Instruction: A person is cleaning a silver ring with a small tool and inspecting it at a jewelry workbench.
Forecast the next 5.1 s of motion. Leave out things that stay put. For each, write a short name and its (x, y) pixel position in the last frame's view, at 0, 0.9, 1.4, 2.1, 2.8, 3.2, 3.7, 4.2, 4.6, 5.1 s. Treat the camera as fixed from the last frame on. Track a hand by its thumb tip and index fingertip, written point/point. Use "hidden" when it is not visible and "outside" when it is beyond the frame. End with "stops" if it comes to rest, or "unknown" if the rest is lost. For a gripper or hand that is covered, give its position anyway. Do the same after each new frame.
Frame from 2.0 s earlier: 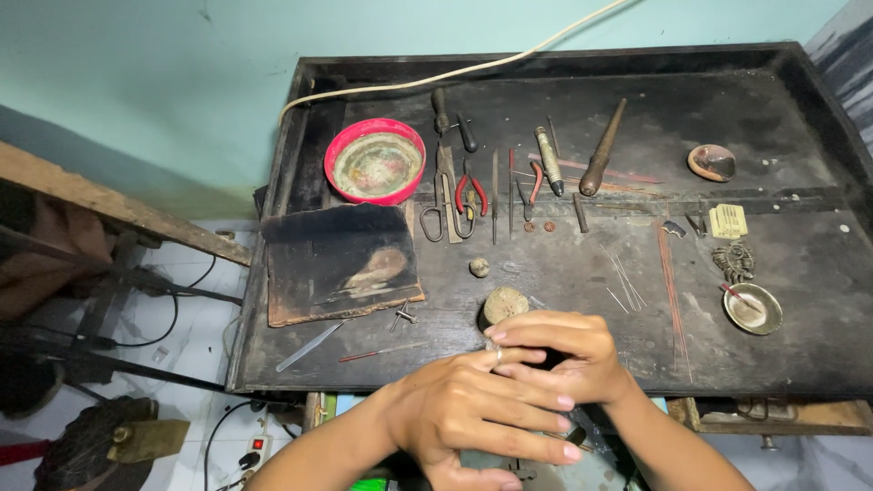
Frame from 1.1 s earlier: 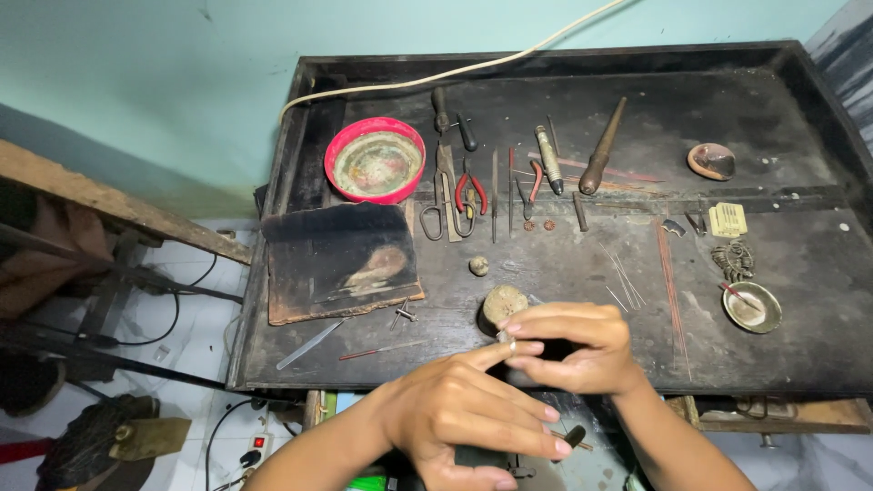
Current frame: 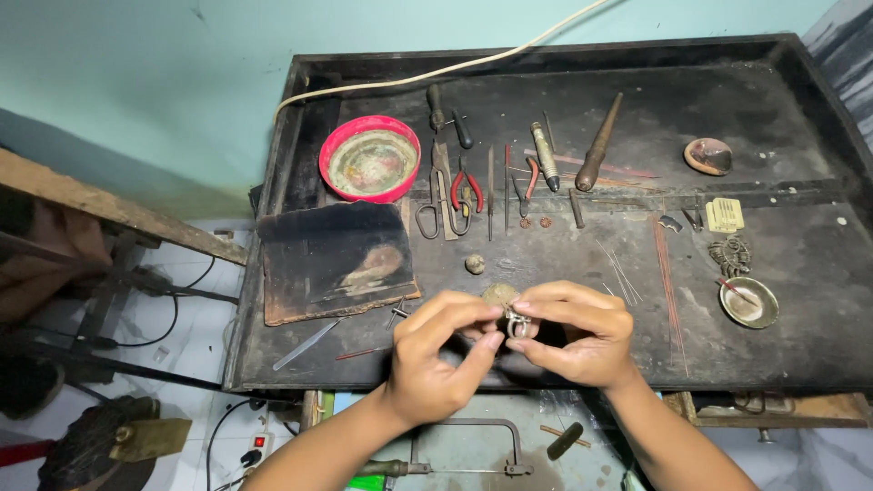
silver ring with flower-shaped setting: (517, 323) (518, 349) (520, 355) (521, 362) (520, 365) (521, 362) (516, 331) stops
left hand: (494, 331)/(496, 313) (504, 343)/(505, 343) (481, 364)/(508, 349) (495, 368)/(509, 358) (494, 370)/(505, 361) (493, 368)/(506, 357) (500, 331)/(505, 328) (507, 328)/(523, 330) (492, 329)/(522, 339) (488, 337)/(519, 334)
right hand: (510, 342)/(521, 307) (514, 353)/(528, 335) (525, 354)/(526, 341) (519, 364)/(526, 349) (523, 370)/(533, 357) (521, 368)/(534, 354) (509, 347)/(521, 325) (523, 341)/(553, 310) (511, 343)/(542, 316) (512, 351)/(541, 320)

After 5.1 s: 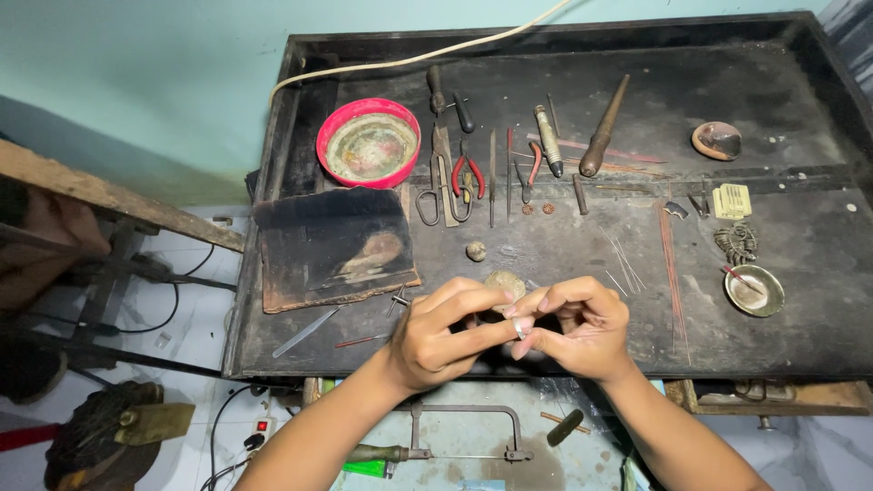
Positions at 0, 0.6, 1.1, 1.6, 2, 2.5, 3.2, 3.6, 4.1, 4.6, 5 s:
silver ring with flower-shaped setting: (518, 329) (518, 331) (521, 323) (518, 309) (518, 315) (514, 309) (487, 337) (484, 340) (488, 354) (482, 341) (477, 346)
left hand: (488, 330)/(520, 327) (490, 329)/(521, 331) (496, 324)/(504, 325) (512, 330)/(507, 301) (501, 325)/(512, 320) (510, 330)/(503, 307) (512, 450)/(590, 448) (534, 420)/(609, 417) (545, 427)/(571, 369) (541, 422)/(514, 400) (536, 435)/(497, 416)
right hand: (513, 343)/(544, 312) (512, 345)/(543, 311) (507, 341)/(540, 315) (508, 314)/(527, 311) (519, 323)/(537, 318) (521, 315)/(529, 306) (509, 367)/(509, 303) (515, 346)/(540, 275) (540, 305)/(538, 287) (516, 352)/(495, 326) (508, 350)/(488, 344)

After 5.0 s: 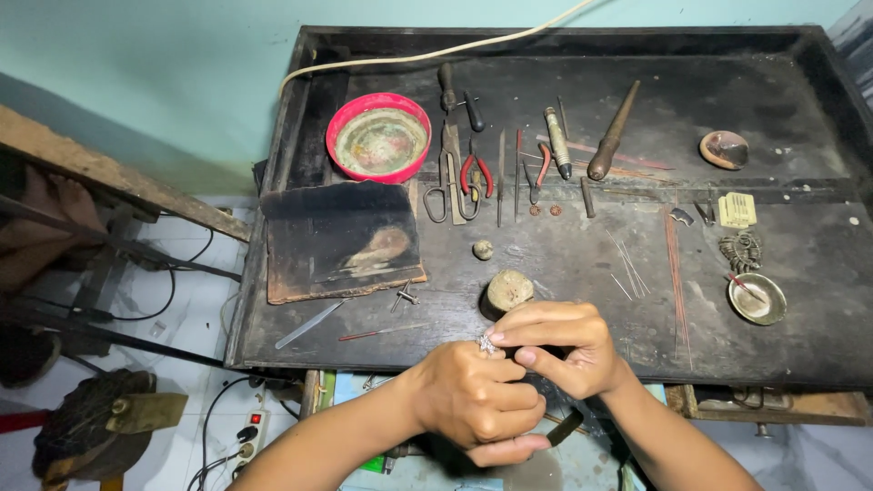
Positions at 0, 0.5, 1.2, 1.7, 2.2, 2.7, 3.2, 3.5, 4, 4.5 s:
silver ring with flower-shaped setting: (488, 344) (504, 344) (534, 347) (536, 339) (525, 313) (525, 310) (537, 329) (538, 340) (538, 339) (534, 317)
left hand: (546, 433)/(506, 414) (550, 449)/(576, 385) (566, 394)/(568, 370) (566, 374)/(563, 364) (564, 350)/(555, 326) (566, 351)/(562, 334) (571, 363)/(576, 327) (567, 378)/(579, 330) (567, 381)/(582, 328) (554, 356)/(550, 357)
right hand: (520, 348)/(500, 342) (580, 291)/(563, 281) (541, 371)/(541, 283) (541, 352)/(549, 263) (597, 299)/(592, 255) (592, 298)/(583, 262) (563, 322)/(557, 269) (558, 333)/(546, 301) (556, 334)/(540, 297) (543, 322)/(539, 293)

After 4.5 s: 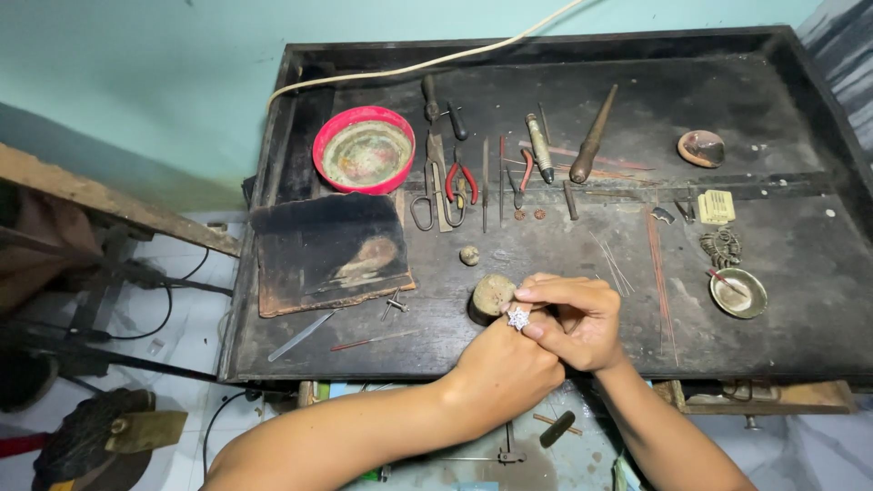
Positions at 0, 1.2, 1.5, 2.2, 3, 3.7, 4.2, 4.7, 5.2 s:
silver ring with flower-shaped setting: (518, 318) (516, 322) (517, 323) (517, 330) (519, 331) (514, 326) (522, 352) (514, 336) (505, 330)
left hand: (541, 355)/(538, 357) (544, 352)/(543, 343) (544, 353)/(543, 344) (548, 351)/(559, 328) (549, 360)/(550, 341) (538, 365)/(536, 374) (530, 379)/(508, 401) outside/(607, 460) (351, 331)/(539, 258)
right hand: (525, 322)/(520, 294) (522, 325)/(518, 294) (524, 325)/(519, 295) (523, 334)/(521, 297) (526, 335)/(520, 302) (529, 327)/(522, 296) (518, 365)/(511, 339) (519, 352)/(523, 303) (509, 332)/(510, 317)

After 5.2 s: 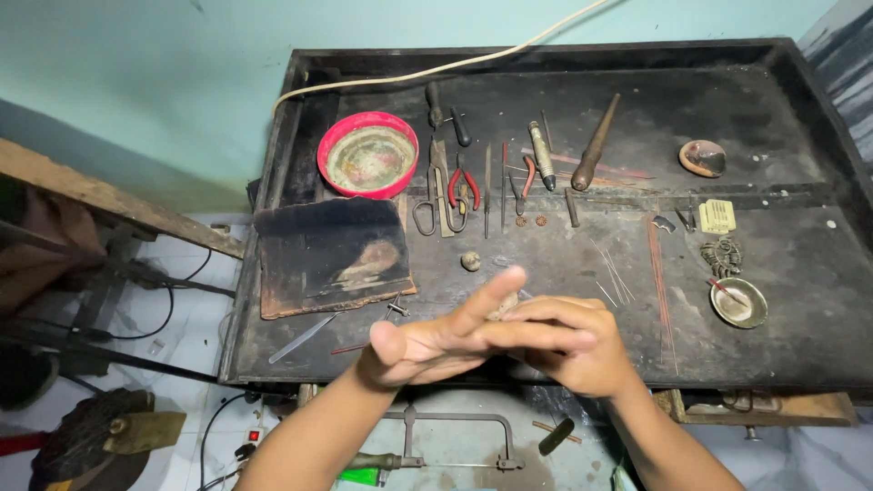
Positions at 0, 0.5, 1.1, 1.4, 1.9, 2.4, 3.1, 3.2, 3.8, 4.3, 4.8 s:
silver ring with flower-shaped setting: (508, 338) (500, 333) (503, 322) (500, 313) (487, 292) (494, 306) (499, 308) (499, 310) (529, 278) (522, 288) (517, 286)
left hand: (356, 338)/(544, 268) (392, 253)/(460, 193) (398, 248)/(462, 194) (392, 255)/(459, 194) (384, 233)/(428, 182) (392, 231)/(448, 186) (399, 232)/(457, 191) (402, 232)/(458, 190) (413, 372)/(506, 355) (501, 422)/(500, 417) (503, 420)/(502, 413)
right hand: (511, 340)/(513, 325) (502, 339)/(533, 296) (506, 337)/(529, 284) (505, 319)/(541, 255) (526, 292)/(566, 251) (495, 328)/(524, 261) (496, 323)/(502, 296) (497, 321)/(503, 297) (520, 294)/(532, 265) (514, 307)/(521, 276) (511, 309)/(527, 268)

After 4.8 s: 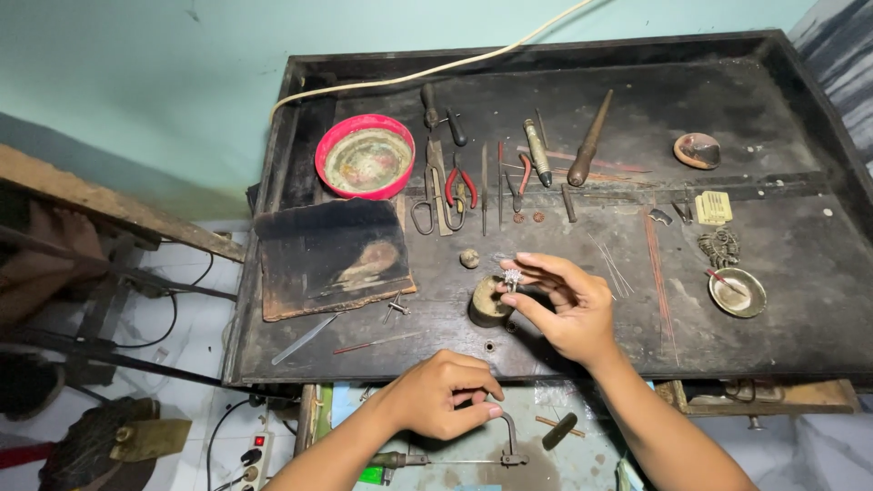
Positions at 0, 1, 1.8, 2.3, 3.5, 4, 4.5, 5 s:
silver ring with flower-shaped setting: (511, 277) (520, 271) (569, 245) (582, 373) (568, 392) (561, 390) (564, 289) (545, 241)
left hand: (501, 409)/(500, 403) (498, 408)/(497, 402) (493, 400)/(499, 398) (489, 379)/(496, 380) stops
right hand: (506, 300)/(520, 259) (515, 287)/(526, 255) (562, 251)/(590, 233) (579, 387)/(594, 357) (571, 401)/(574, 393) (565, 396)/(571, 388) (567, 297)/(567, 278) (550, 248)/(546, 222)

